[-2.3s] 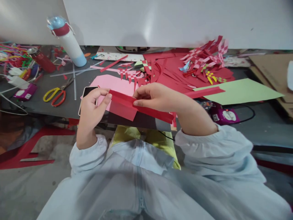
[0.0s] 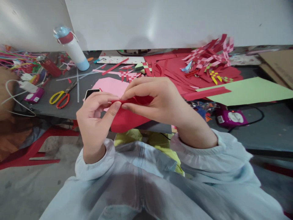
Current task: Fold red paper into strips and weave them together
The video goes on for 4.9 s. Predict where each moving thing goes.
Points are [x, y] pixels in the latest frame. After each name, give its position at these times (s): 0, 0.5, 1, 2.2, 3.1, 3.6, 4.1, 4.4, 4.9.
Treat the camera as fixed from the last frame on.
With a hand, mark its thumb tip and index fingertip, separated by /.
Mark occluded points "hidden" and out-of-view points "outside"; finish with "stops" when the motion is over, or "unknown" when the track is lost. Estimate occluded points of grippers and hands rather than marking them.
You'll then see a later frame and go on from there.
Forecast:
red paper sheet with a folded edge: [130, 115] [128, 112] [127, 115] [127, 114] [131, 115] [130, 118] [132, 118] [132, 118] [133, 106]
left hand: [122, 102]/[120, 100] [115, 99]/[114, 101] [114, 102]/[114, 101] [112, 100]/[112, 105] [122, 103]/[119, 110] [128, 106]/[123, 109] [127, 105]/[122, 110] [125, 106]/[120, 111] [119, 98]/[114, 101]
right hand: [122, 106]/[118, 106] [128, 106]/[128, 101] [127, 106]/[129, 108] [132, 103]/[134, 105] [139, 105]/[138, 102] [137, 105]/[137, 104] [138, 107]/[136, 107] [138, 109]/[136, 105] [166, 83]/[158, 87]

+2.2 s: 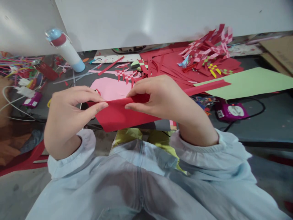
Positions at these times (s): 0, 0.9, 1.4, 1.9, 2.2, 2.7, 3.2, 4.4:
red paper sheet with a folded edge: [121, 115] [125, 116] [124, 119] [126, 119] [127, 119] [126, 107] [134, 60] [131, 97]
left hand: [104, 102]/[105, 107] [114, 105]/[113, 112] [121, 108]/[118, 110] [120, 106]/[116, 111] [119, 107]/[114, 112] [111, 100]/[107, 103] [108, 77]/[106, 69] [143, 103]/[135, 113]
right hand: [126, 104]/[129, 105] [132, 105]/[132, 102] [131, 105]/[132, 104] [132, 107]/[131, 108] [132, 109]/[131, 105] [157, 82]/[152, 86] [160, 53]/[154, 61] [142, 113]/[141, 103]

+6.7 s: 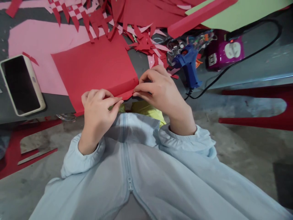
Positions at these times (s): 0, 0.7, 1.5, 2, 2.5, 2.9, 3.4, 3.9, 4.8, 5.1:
red paper sheet with a folded edge: [97, 70] [96, 70] [96, 69] [96, 73] [98, 73] [97, 75] [94, 78] [67, 78] [88, 78] [90, 76]
left hand: [122, 101]/[121, 101] [119, 96]/[114, 101] [119, 97]/[117, 96] [127, 115]/[124, 99] [117, 122]/[112, 106] [100, 125]/[95, 112] [84, 118]/[87, 109] [63, 105]/[63, 100] [94, 91]/[94, 97] [93, 90]/[97, 97]
right hand: [133, 93]/[134, 95] [133, 87]/[137, 91] [134, 104]/[124, 97] [145, 105]/[134, 93] [147, 107]/[134, 95] [146, 107]/[136, 95] [135, 102]/[126, 94] [84, 102]/[89, 101] [83, 90]/[98, 87] [88, 93]/[98, 89]

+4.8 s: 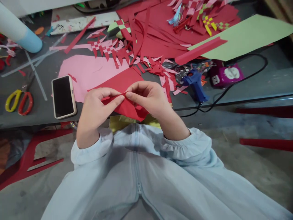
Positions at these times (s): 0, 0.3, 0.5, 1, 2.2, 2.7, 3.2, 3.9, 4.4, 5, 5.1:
left hand: [124, 98]/[123, 103] [124, 97]/[125, 103] [123, 97]/[125, 102] [122, 97]/[124, 100] [124, 96]/[122, 98] [124, 103]/[119, 104] [127, 103]/[119, 110] [127, 107]/[123, 109] [126, 104]/[122, 108] [130, 106]/[126, 108] [129, 106]/[127, 107]
right hand: [122, 96]/[127, 96] [123, 99]/[126, 97] [123, 98]/[126, 97] [123, 97]/[127, 97] [123, 97]/[129, 97] [122, 103]/[129, 102] [123, 101]/[128, 102] [124, 103]/[127, 104] [125, 100]/[127, 102] [126, 102]/[128, 105] [126, 102]/[128, 104]

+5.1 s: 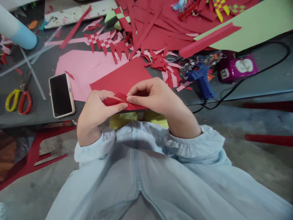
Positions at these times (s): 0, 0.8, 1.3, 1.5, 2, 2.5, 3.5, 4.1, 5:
red paper sheet with a folded edge: [122, 82] [123, 82] [124, 82] [122, 83] [97, 43] [110, 95] [113, 99] stops
left hand: [128, 105]/[125, 106] [129, 105]/[124, 104] [126, 104]/[122, 101] [113, 99]/[111, 92] unknown
right hand: [124, 101]/[127, 103] [128, 101]/[132, 103] [128, 96]/[132, 98] [127, 81]/[133, 85] [126, 18]/[124, 15] [129, 78]/[131, 72] [146, 95]/[137, 89] [147, 94]/[135, 87] [144, 96]/[134, 89]

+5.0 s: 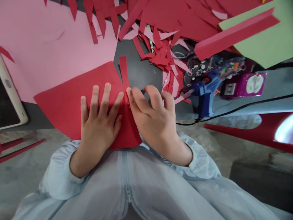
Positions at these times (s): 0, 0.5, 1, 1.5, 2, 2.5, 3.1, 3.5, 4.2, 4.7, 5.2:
red paper sheet with a folded edge: [92, 106] [93, 107] [93, 108] [95, 109] [91, 103] [90, 101] [88, 99] [88, 100] [87, 99] [87, 101] [89, 102]
left hand: [121, 118]/[124, 93] [121, 118]/[125, 92] [120, 117]/[121, 94] [119, 116]/[122, 94] [116, 107]/[120, 85] [119, 115]/[122, 91] [121, 115]/[124, 90] [122, 115]/[124, 90] [123, 114]/[124, 88] stops
right hand: [133, 107]/[121, 94] [134, 107]/[121, 93] [132, 107]/[121, 94] [138, 104]/[126, 90] [139, 106]/[127, 92] [137, 106]/[127, 93] [135, 108]/[126, 91] [135, 106]/[127, 90] [136, 104]/[124, 93] [138, 104]/[126, 93] [136, 103]/[128, 88]

